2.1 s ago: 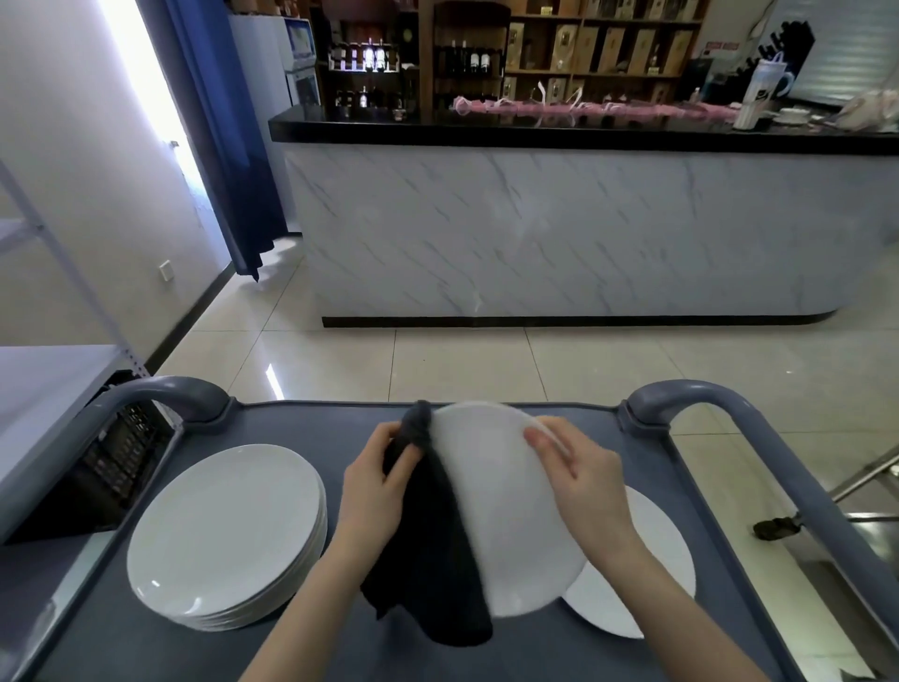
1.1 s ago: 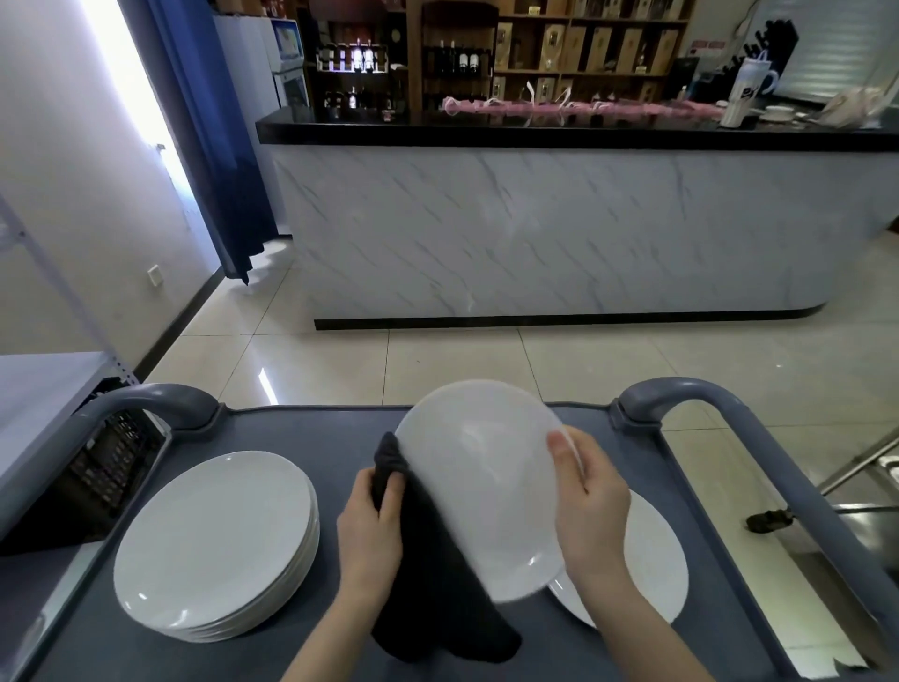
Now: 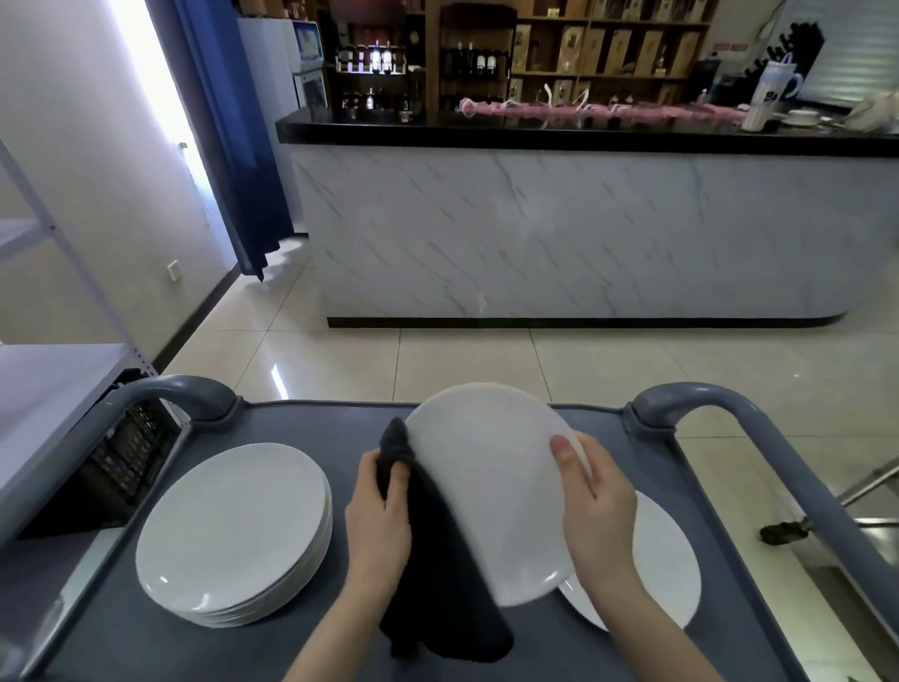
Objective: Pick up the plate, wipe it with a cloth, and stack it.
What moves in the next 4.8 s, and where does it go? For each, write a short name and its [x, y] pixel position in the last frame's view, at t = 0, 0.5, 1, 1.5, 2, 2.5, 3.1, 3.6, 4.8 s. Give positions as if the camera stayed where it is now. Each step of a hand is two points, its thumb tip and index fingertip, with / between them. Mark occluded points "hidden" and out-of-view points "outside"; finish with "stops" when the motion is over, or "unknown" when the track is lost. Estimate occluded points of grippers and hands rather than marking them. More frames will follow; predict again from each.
white round plate: [489, 495] [510, 559] [497, 455] [489, 546] [485, 459] [497, 536] [491, 470] [486, 482] [464, 482]
dark gray and purple cloth: [433, 562] [424, 560] [465, 567] [394, 544] [458, 561] [423, 538] [416, 514] [413, 540] [405, 572]
left hand: [398, 459]/[405, 454] [462, 475]/[464, 458] [411, 468]/[415, 467] [429, 459]/[436, 452] [398, 470]/[402, 470] [444, 452]/[446, 440] [397, 451]/[403, 443] [396, 456]/[401, 452] [360, 466]/[377, 490]
right hand: [559, 440]/[543, 440] [503, 469]/[506, 477] [580, 433]/[560, 438] [493, 460]/[490, 466] [557, 428]/[538, 449] [504, 450]/[518, 479] [544, 415]/[549, 393] [537, 412]/[537, 449] [512, 514]/[472, 509]

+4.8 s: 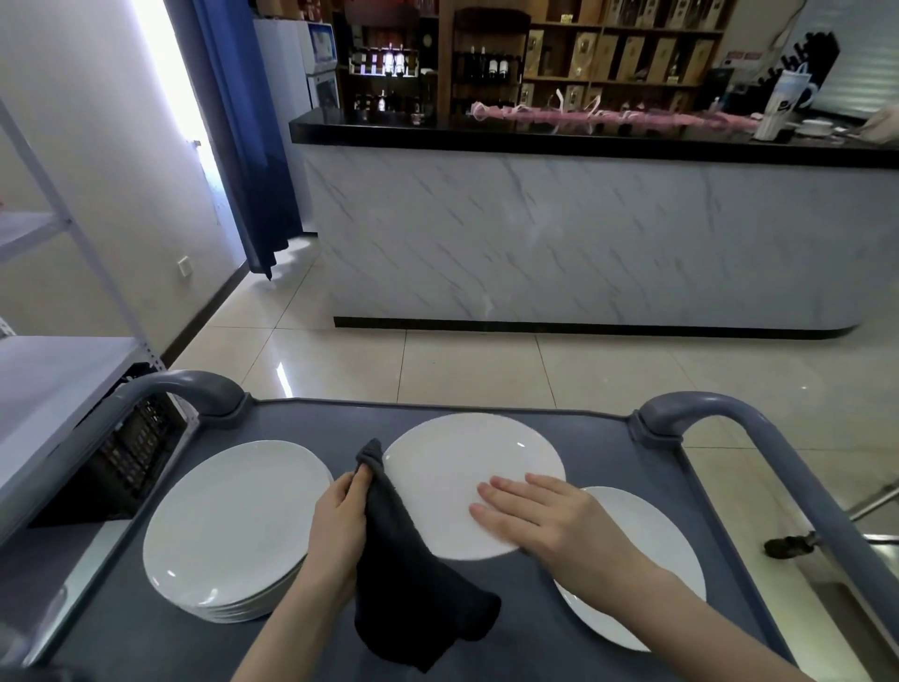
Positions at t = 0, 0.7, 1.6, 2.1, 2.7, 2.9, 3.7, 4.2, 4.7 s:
white round plate: [471, 485] [482, 505] [503, 524] [493, 484] [519, 510] [522, 498] [338, 494] [248, 508] [241, 511]
dark gray and purple cloth: [410, 574] [424, 488] [440, 540] [481, 536] [451, 576] [451, 596] [450, 581] stops
left hand: [367, 466]/[384, 491] [481, 482]/[486, 429] [447, 461]/[466, 420] [519, 532]/[543, 475] [450, 503]/[450, 454] [440, 527]/[454, 494] [270, 501]/[278, 478] [171, 514]/[165, 483] [174, 527]/[147, 487]
right hand: [519, 519]/[479, 513] [511, 487]/[491, 487] [553, 470]/[537, 508] [553, 458]/[520, 472] [567, 476]/[541, 511] [567, 471]/[558, 516] [369, 539]/[367, 476] [332, 491]/[326, 458] [308, 491]/[304, 454]

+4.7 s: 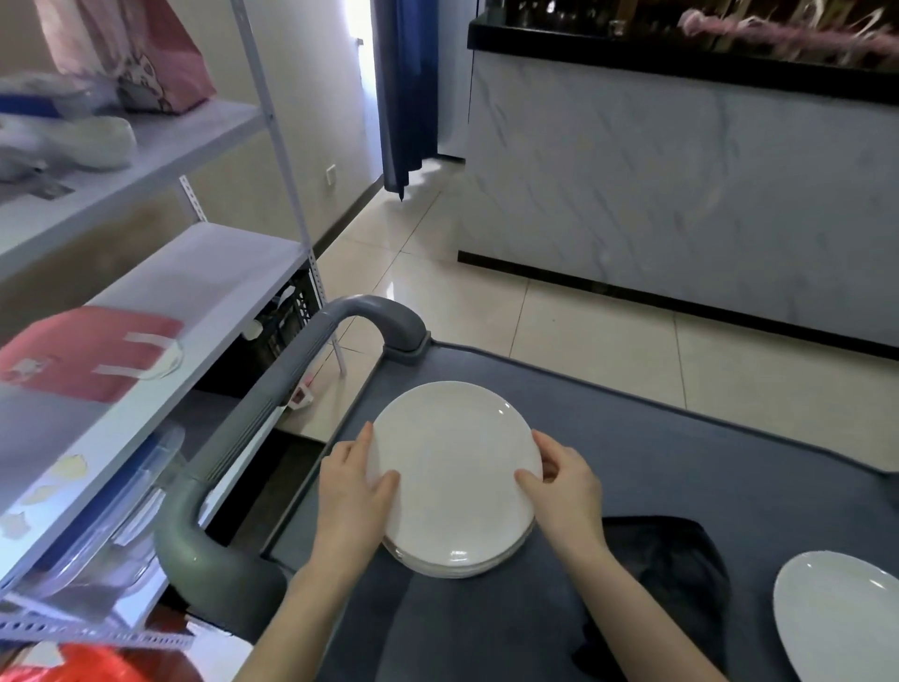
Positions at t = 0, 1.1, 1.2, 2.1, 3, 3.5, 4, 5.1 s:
white round plate: [864, 640] [864, 640] [864, 640] [834, 652] [757, 582] [744, 538] [762, 555] [734, 518]
dark gray and purple cloth: [657, 598] [657, 598] [657, 598] [657, 598] [657, 598] [669, 636] [678, 624] [750, 586]
left hand: [390, 471]/[365, 421] [391, 484]/[380, 442] [394, 488]/[384, 443] [840, 659]/[822, 604] [733, 602]/[725, 533] [670, 586]/[653, 514] [661, 512]/[665, 529] [886, 624]/outside
right hand: [524, 472]/[520, 429] [522, 482]/[533, 434] [525, 484]/[536, 438] outside outside [871, 607]/outside outside [886, 598]/outside

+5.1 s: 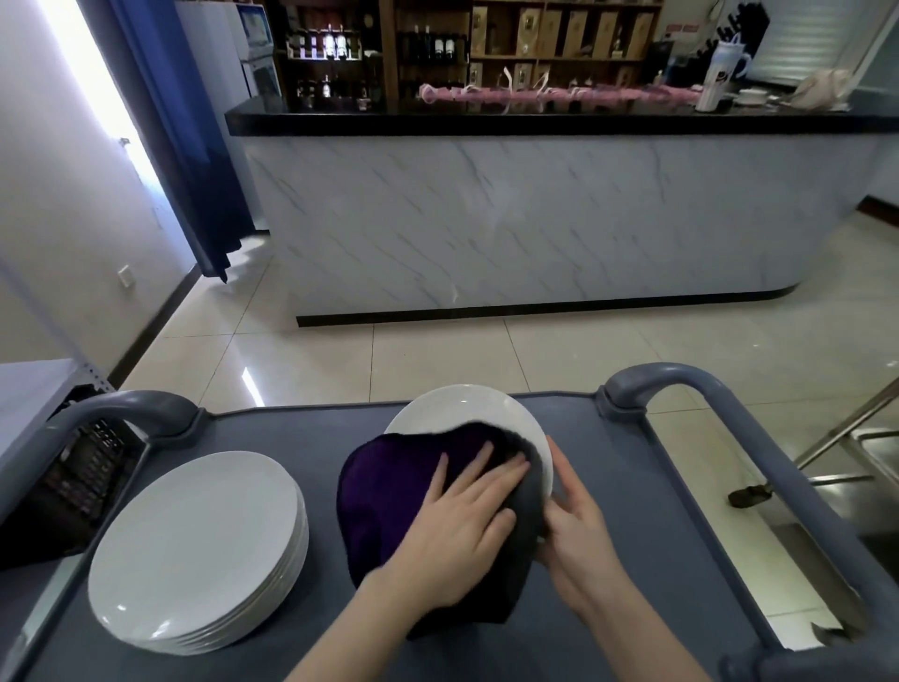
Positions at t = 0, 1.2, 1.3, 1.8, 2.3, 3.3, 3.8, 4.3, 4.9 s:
white round plate: [468, 471] [483, 483] [490, 493] [465, 467] [477, 503] [505, 519] [472, 485] [482, 538] [491, 530]
dark gray and purple cloth: [433, 520] [461, 524] [447, 520] [460, 538] [431, 534] [434, 543] [426, 552] [424, 544] [411, 543]
left hand: [508, 505]/[529, 454] [490, 454]/[496, 406] [458, 449]/[462, 403] [501, 508]/[520, 454] [440, 452]/[435, 402] [448, 463]/[454, 445] [396, 448]/[401, 449] [454, 462]/[447, 451] [435, 466]/[436, 446]
right hand: [519, 486]/[525, 436] [532, 506]/[535, 437] [535, 513]/[540, 443] [519, 489]/[525, 433] [523, 522]/[530, 446] [507, 434]/[500, 436] [550, 429]/[531, 432] [502, 453]/[488, 450] [499, 441]/[487, 433]

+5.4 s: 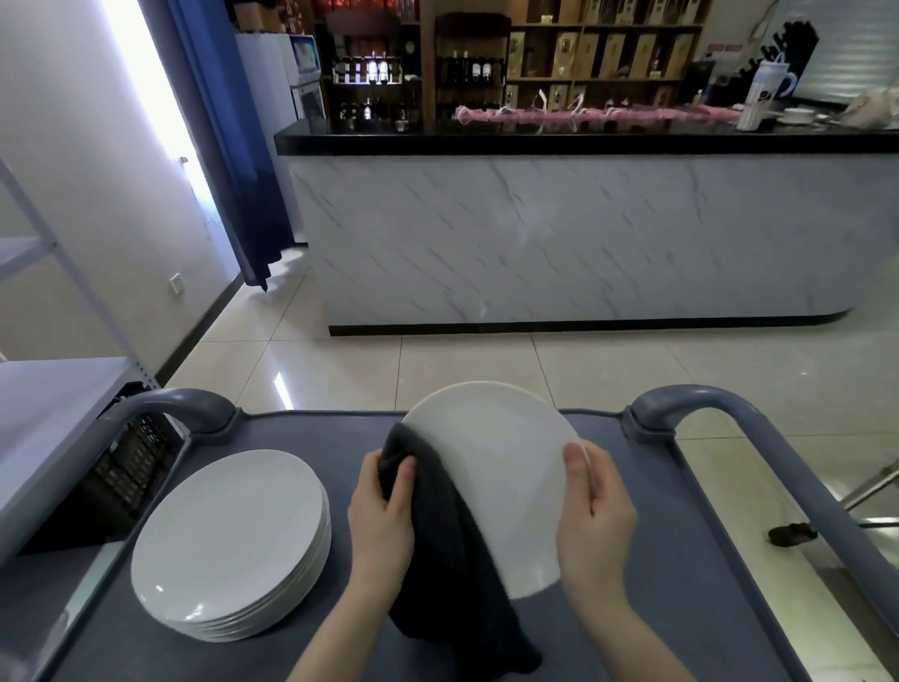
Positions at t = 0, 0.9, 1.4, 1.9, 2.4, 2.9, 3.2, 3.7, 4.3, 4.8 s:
white round plate: [492, 489] [505, 479] [509, 528] [503, 483] [501, 463] [500, 527] [488, 464] [517, 554] [489, 494] [480, 470]
dark gray and purple cloth: [447, 562] [468, 572] [423, 547] [450, 557] [464, 568] [410, 543] [459, 577] [430, 559] [427, 553] [430, 573]
left hand: [407, 458]/[413, 455] [423, 473]/[426, 472] [447, 459]/[453, 450] [422, 459]/[423, 452] [420, 459]/[424, 456] [438, 464]/[446, 452] [409, 476]/[411, 468] [461, 483]/[461, 465] [409, 468]/[416, 455] [403, 475]/[404, 467]
right hand: [574, 449]/[553, 449] [593, 453]/[573, 457] [523, 438]/[516, 444] [577, 427]/[563, 436] [589, 429]/[568, 446] [528, 444]/[517, 451] [580, 435]/[556, 456] [516, 456]/[514, 471] [541, 431]/[546, 423] [556, 422]/[541, 454]

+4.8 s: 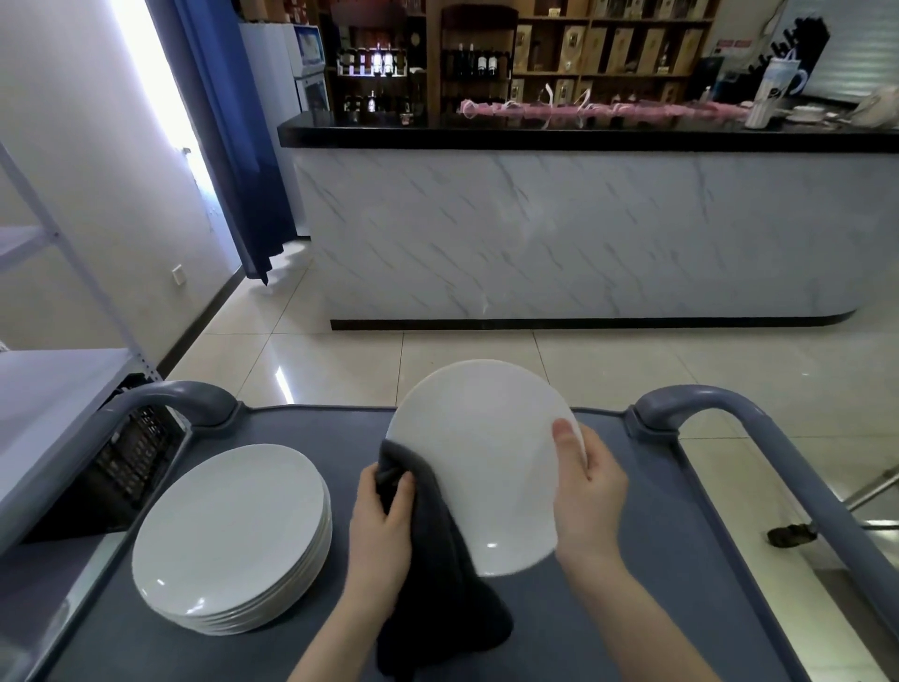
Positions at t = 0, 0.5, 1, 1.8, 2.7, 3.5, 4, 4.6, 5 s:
white round plate: [483, 468] [463, 472] [483, 485] [507, 476] [506, 450] [522, 503] [510, 535] [525, 459] [533, 509]
dark gray and purple cloth: [431, 571] [416, 563] [409, 563] [462, 514] [467, 519] [450, 486] [474, 480] [499, 527] [491, 535]
left hand: [405, 472]/[407, 464] [380, 452]/[393, 456] [345, 461]/[367, 473] [500, 542]/[505, 476] [518, 522]/[516, 457] [484, 466]/[483, 450] [515, 483]/[522, 429] [548, 537]/[537, 467] [518, 474]/[507, 424]
right hand: [561, 421]/[545, 453] [504, 546]/[494, 495] [516, 521]/[505, 510] [545, 475]/[523, 480] [541, 461]/[519, 459] [546, 505]/[528, 515] [534, 511]/[521, 529] [551, 463]/[533, 460] [555, 519]/[535, 524]

